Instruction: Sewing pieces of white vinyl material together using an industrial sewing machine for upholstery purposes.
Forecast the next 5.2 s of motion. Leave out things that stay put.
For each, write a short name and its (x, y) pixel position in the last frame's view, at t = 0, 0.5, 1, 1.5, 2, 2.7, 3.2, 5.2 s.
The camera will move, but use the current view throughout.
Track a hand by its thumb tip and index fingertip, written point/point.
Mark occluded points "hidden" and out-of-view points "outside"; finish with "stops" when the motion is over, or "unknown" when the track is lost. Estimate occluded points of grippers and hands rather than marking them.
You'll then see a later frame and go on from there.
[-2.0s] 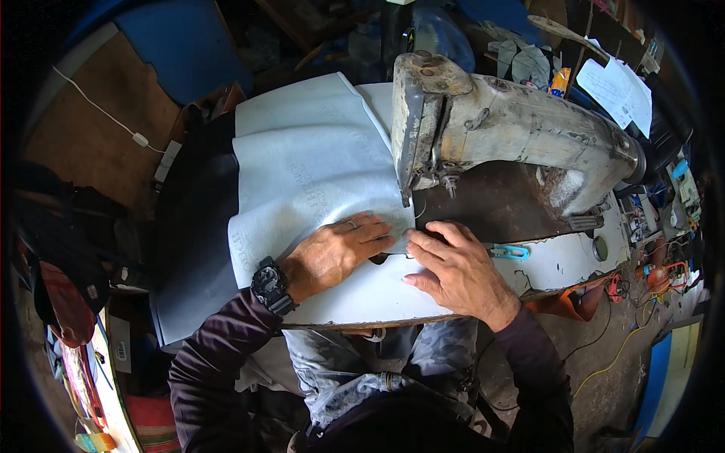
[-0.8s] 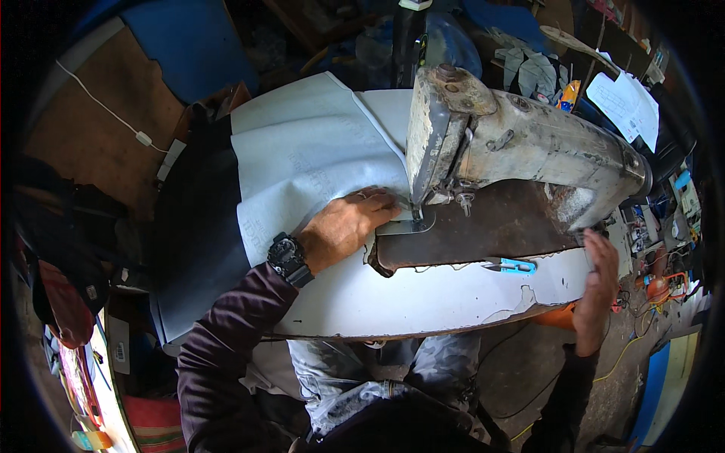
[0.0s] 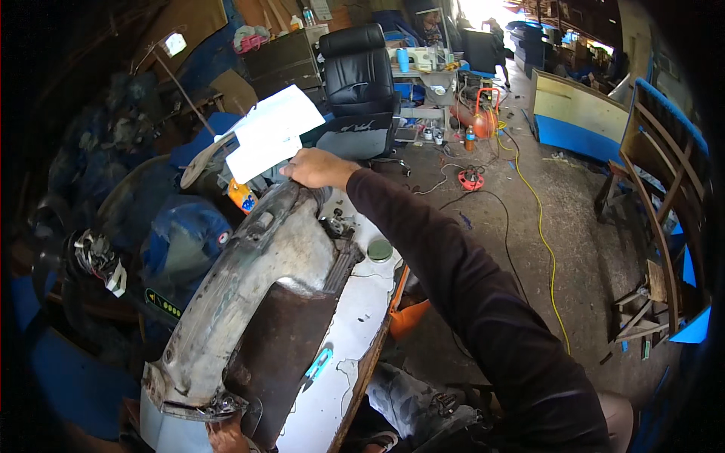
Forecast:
white vinyl cover with black reverse side: (176, 433) (171, 428) (190, 450) outside outside outside outside hidden
blue thread snips: (318, 365) (318, 365) (318, 365) (318, 365) (313, 403) outside (303, 361) (315, 351)
sewing machine handwheel: (304, 183) (309, 181) (327, 172) (330, 162) (308, 187) stops
left hand: (235, 429)/(231, 412) (231, 434)/(227, 421) (245, 439)/(246, 423) outside outside outside outside unknown
right hand: (280, 177)/(290, 170) (310, 168)/(321, 180) (325, 154)/(323, 151) (316, 141)/(316, 146) (328, 356)/(311, 354) (320, 443)/(314, 435) (313, 357)/(311, 348) unknown

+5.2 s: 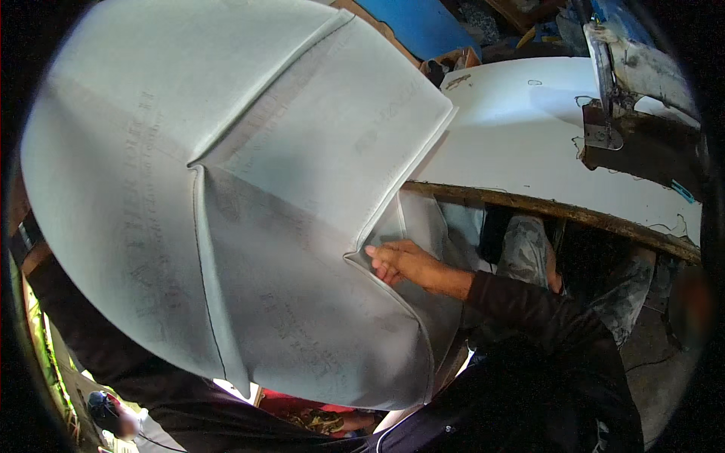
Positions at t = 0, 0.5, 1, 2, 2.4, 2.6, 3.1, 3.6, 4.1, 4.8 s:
white vinyl cover with black reverse side: (244, 204) (244, 221) (501, 225) (497, 198) (547, 212) (568, 206) (547, 176) (535, 192) (547, 189) (536, 185)
right hand: (367, 249)/(374, 271) (339, 264)/(349, 272) (692, 266)/(689, 249) (596, 315)/(602, 317) (577, 343)/(581, 347) (615, 332)/(618, 327) (548, 87)/(551, 75) (532, 85)/(533, 80) (634, 175)/(630, 178) (593, 226)/(602, 228)

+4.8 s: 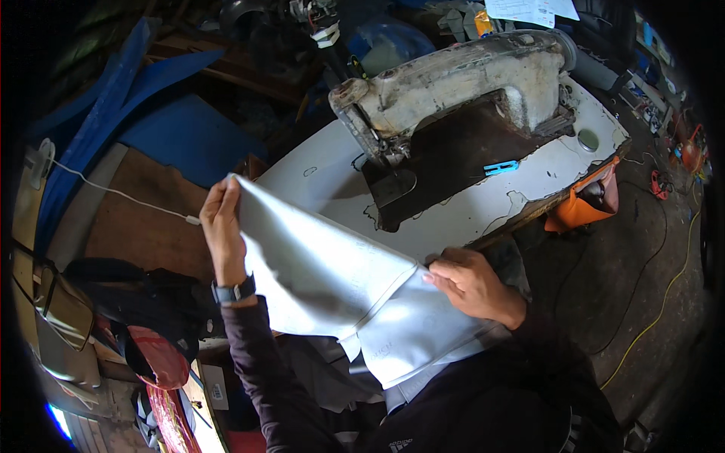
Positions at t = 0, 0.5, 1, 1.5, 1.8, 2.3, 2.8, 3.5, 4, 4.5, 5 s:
white vinyl cover with black reverse side: (351, 289) (385, 307) (383, 308) (383, 302) (388, 300) (382, 289) (384, 279) (387, 273) (391, 270) (393, 279) (393, 280)
sewing machine handwheel: (564, 51) (564, 51) (564, 51) (564, 51) (564, 51) (564, 51) (564, 51) (564, 51) (564, 51) (592, 51) (585, 58)
left hand: (235, 180)/(244, 178) (392, 209)/(390, 204) (417, 228)/(414, 221) (415, 220)/(413, 211) (415, 216)/(412, 210) (405, 207)/(398, 189) (411, 227)/(411, 207) (412, 222)/(411, 201) (414, 221)/(412, 200) (413, 219)/(412, 203) (408, 218)/(408, 202)
right hand: (428, 279)/(439, 272) (450, 363)/(452, 364) (405, 179)/(409, 176) (435, 213)/(436, 209) (436, 169)/(437, 168) (432, 237)/(420, 219) (433, 219)/(421, 201) (435, 217)/(425, 201) (444, 208)/(434, 196) (562, 20)/(566, 23) (589, 39)/(583, 37)

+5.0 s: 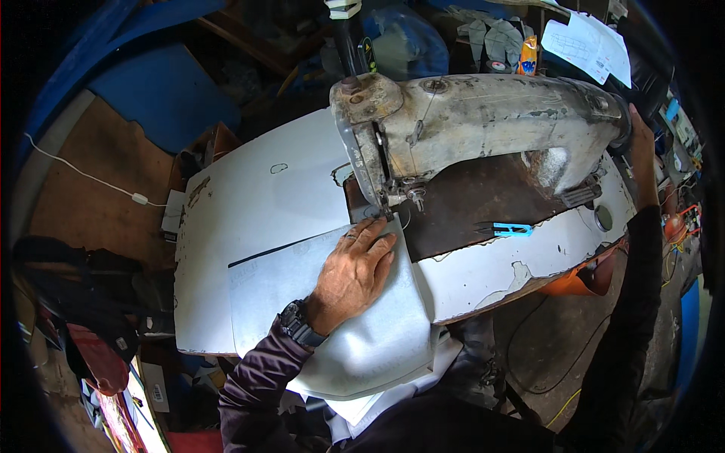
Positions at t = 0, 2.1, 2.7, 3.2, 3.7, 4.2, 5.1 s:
white vinyl cover with black reverse side: (357, 326) (337, 330) (334, 332) (338, 320) (345, 315) (339, 298) (337, 306)
left hand: (387, 256)/(390, 236) (388, 368)/(400, 368) (383, 292)/(396, 273) (389, 283)/(400, 265) (381, 268)/(395, 250) (377, 234)/(385, 220) (353, 217)/(356, 202)
right hand: (634, 109)/(626, 102) (416, 303)/(408, 287) (427, 337)/(418, 321) (429, 331)/(422, 312) (430, 315)/(420, 295) (424, 275)/(413, 260) (446, 320)/(442, 308)

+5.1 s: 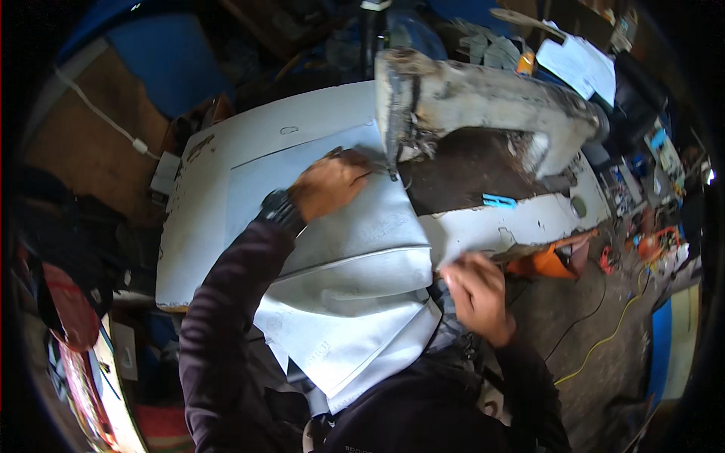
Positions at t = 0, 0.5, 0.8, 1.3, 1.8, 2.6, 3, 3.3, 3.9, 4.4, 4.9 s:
white vinyl cover with black reverse side: (340, 260) (351, 261) (345, 256) (345, 253) (336, 257) (342, 244) (338, 227) (345, 219) (334, 240) (350, 254) (352, 225)
left hand: (362, 179)/(366, 167) (403, 336)/(439, 316) (374, 352)/(376, 347) (384, 364)/(383, 346) (323, 197)/(326, 172) unknown
right hand: (448, 277)/(445, 265) (392, 349)/(393, 333) (432, 417)/(419, 404) (415, 240)/(414, 230) (422, 268)/(418, 252) (432, 251)/(423, 238) (421, 229)/(414, 218) (422, 218)/(420, 213) (386, 337)/(391, 307) (407, 318)/(408, 309) (406, 356)/(408, 344)

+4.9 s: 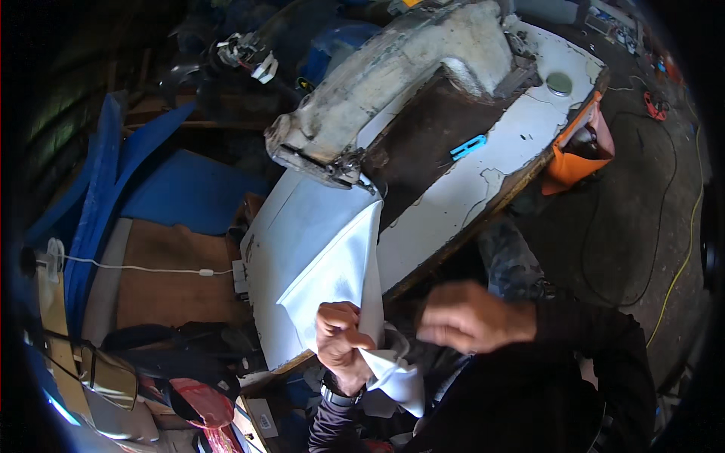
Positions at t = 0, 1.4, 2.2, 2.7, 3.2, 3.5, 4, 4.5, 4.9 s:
white vinyl cover with black reverse side: (328, 260) (354, 264) (339, 251) (336, 245) (345, 255) (352, 257) (354, 262) (354, 256) (355, 254)
left hand: (394, 346)/(376, 344) (381, 231)/(392, 215) (371, 224)/(386, 209) (363, 223)/(380, 203) (366, 218)/(374, 196) (369, 218)/(380, 195) (378, 217)/(379, 194) (367, 195)/(371, 183) (370, 186)/(366, 174)
right hand: (423, 339)/(427, 328) (421, 288)/(412, 271) (404, 287)/(396, 265) (387, 276)/(381, 257) (411, 265)/(397, 242) (435, 247)/(419, 232) (446, 229)/(427, 223) (431, 223)/(411, 216) (429, 230)/(410, 220)

